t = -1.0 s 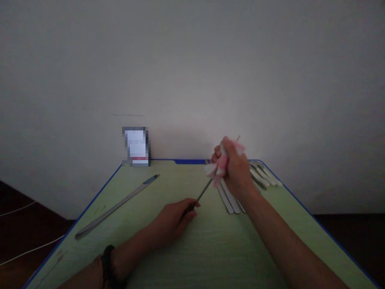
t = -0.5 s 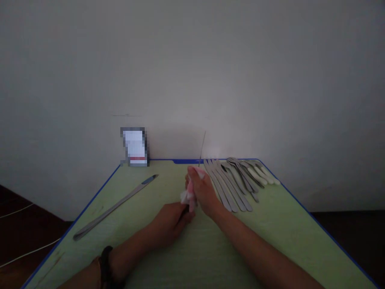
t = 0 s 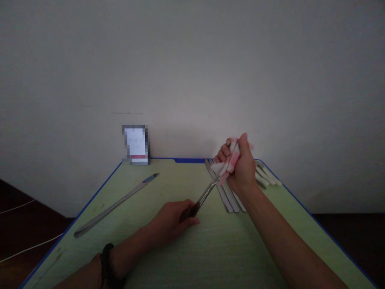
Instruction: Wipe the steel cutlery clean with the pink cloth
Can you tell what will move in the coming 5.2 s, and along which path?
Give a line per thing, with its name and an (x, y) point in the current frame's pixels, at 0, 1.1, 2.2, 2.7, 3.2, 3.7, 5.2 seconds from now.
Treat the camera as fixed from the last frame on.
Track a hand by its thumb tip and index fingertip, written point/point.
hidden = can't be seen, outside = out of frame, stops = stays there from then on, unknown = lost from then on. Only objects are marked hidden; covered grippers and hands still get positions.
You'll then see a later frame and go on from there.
pink and white cloth: (230, 161) (219, 160) (193, 167) (222, 154) (194, 176) (203, 170) (215, 163)
steel table knife: (214, 182) (205, 184) (192, 176) (207, 180) (196, 180) (199, 182) (208, 179)
left hand: (196, 218)/(191, 218) (193, 208)/(186, 217) (191, 196)/(186, 207) (194, 209)/(188, 217) (194, 202)/(187, 214) (195, 208)/(188, 219) (193, 206)/(194, 214)
right hand: (248, 126)/(231, 143) (236, 141)/(218, 148) (201, 158)/(198, 160) (233, 134)/(222, 142) (203, 155)/(193, 161) (212, 152)/(202, 157) (222, 144)/(212, 153)

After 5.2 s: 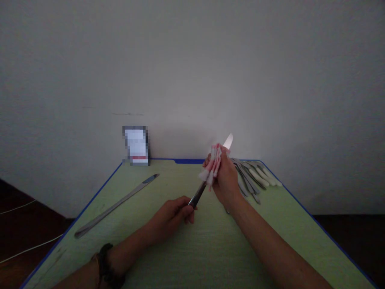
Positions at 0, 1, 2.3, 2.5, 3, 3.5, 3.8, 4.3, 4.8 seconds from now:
pink and white cloth: (214, 163) (226, 156) (213, 160) (230, 151) (220, 155) (204, 166) (209, 161) (197, 168) (193, 174)
steel table knife: (207, 179) (213, 181) (209, 176) (217, 178) (211, 181) (205, 175) (207, 178) (202, 173) (198, 176)
left hand: (192, 206)/(193, 215) (194, 211)/(190, 222) (192, 205)/(189, 214) (193, 210)/(190, 219) (192, 210)/(190, 216) (191, 207)/(189, 213) (192, 207)/(189, 213) (190, 202)/(190, 209) (192, 208)/(193, 209)
right hand: (221, 145)/(211, 153) (239, 136)/(223, 142) (226, 139)/(211, 146) (250, 126)/(230, 134) (233, 136)/(209, 147) (214, 146)/(199, 151) (224, 139)/(205, 146) (206, 148)/(193, 155) (201, 153)/(192, 157)

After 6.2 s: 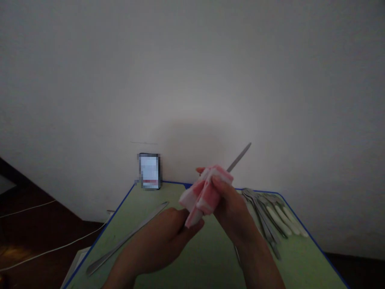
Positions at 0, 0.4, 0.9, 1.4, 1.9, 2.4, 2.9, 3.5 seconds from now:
pink and white cloth: (205, 192) (207, 188) (217, 209) (245, 200) (225, 205) (220, 207) (235, 195) (213, 203)
steel table knife: (211, 191) (207, 191) (209, 213) (227, 221) (223, 204) (219, 207) (227, 219) (219, 203)
left hand: (200, 218)/(192, 235) (200, 221)/(192, 249) (207, 255)/(190, 277) (201, 274)/(201, 275) (206, 233)/(196, 242) (215, 238)/(202, 238) (200, 248)/(197, 264) (214, 235)/(197, 253)
right hand: (213, 175)/(201, 171) (219, 178)/(210, 185) (232, 183)/(210, 187) (264, 176)/(250, 180) (243, 182)/(225, 186) (229, 187)/(217, 187) (246, 177)/(235, 179) (227, 187)/(208, 186)

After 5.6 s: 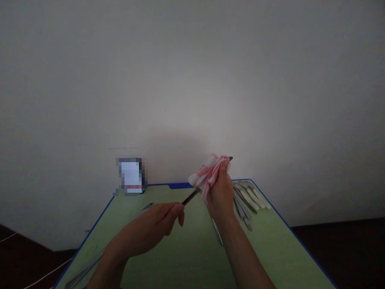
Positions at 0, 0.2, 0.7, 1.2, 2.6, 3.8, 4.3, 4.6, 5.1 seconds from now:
pink and white cloth: (208, 173) (219, 170) (199, 178) (185, 186) (197, 213) (197, 214) (210, 210) (198, 216) (174, 227)
steel table knife: (201, 188) (204, 188) (197, 187) (189, 184) (157, 185) (160, 201) (168, 196) (162, 192) (142, 200)
left hand: (184, 204)/(181, 225) (177, 208)/(174, 235) (182, 204)/(174, 231) (185, 203)/(179, 226) (138, 173)/(136, 169) (135, 191)/(132, 191) (140, 190)/(134, 192) (129, 172)/(132, 177) (98, 173)/(108, 185)
right hand: (225, 159)/(203, 163) (239, 155)/(216, 155) (217, 161)/(199, 162) (196, 167)/(183, 180) (188, 205)/(188, 214) (192, 212)/(195, 222) (202, 202)/(204, 214) (189, 210)/(192, 224) (164, 222)/(168, 232)

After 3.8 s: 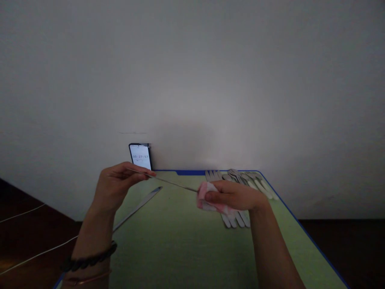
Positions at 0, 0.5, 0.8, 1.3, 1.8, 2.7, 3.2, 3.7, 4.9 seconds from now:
pink and white cloth: (208, 198) (221, 195) (208, 200) (185, 209) (185, 202) (189, 227) (177, 212) (197, 200) (217, 163)
steel table knife: (171, 183) (179, 179) (174, 176) (154, 182) (147, 179) (149, 189) (149, 182) (167, 170) (209, 182)
left hand: (148, 173)/(145, 172) (152, 172)/(146, 174) (142, 154)/(144, 160) (113, 153)/(123, 165) (97, 157)/(113, 169) (111, 157)/(114, 170) (111, 155)/(121, 167) (151, 152)/(153, 151) (193, 212)/(187, 224)
right hand: (204, 195)/(205, 205) (213, 187)/(214, 199) (200, 194)/(201, 207) (175, 203)/(179, 213) (177, 198)/(175, 204) (178, 227)/(180, 239) (166, 203)/(171, 214) (186, 188)/(189, 199) (230, 146)/(217, 152)

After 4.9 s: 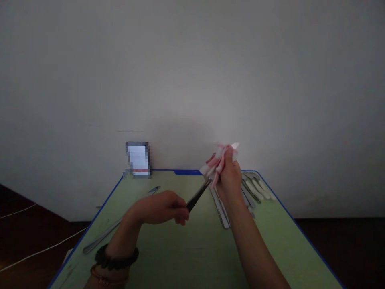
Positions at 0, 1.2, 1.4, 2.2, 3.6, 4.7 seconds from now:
pink and white cloth: (217, 163) (194, 173) (200, 170) (202, 169) (201, 171) (209, 170)
steel table knife: (209, 181) (199, 173) (200, 173) (203, 171) (205, 169) (206, 181)
left hand: (192, 212)/(186, 225) (195, 189)/(193, 193) unknown
right hand: (230, 146)/(216, 151) (209, 154)/(201, 161) (209, 153)/(201, 160) (215, 150)/(205, 160) (209, 152)/(198, 165) (221, 149)/(208, 157)

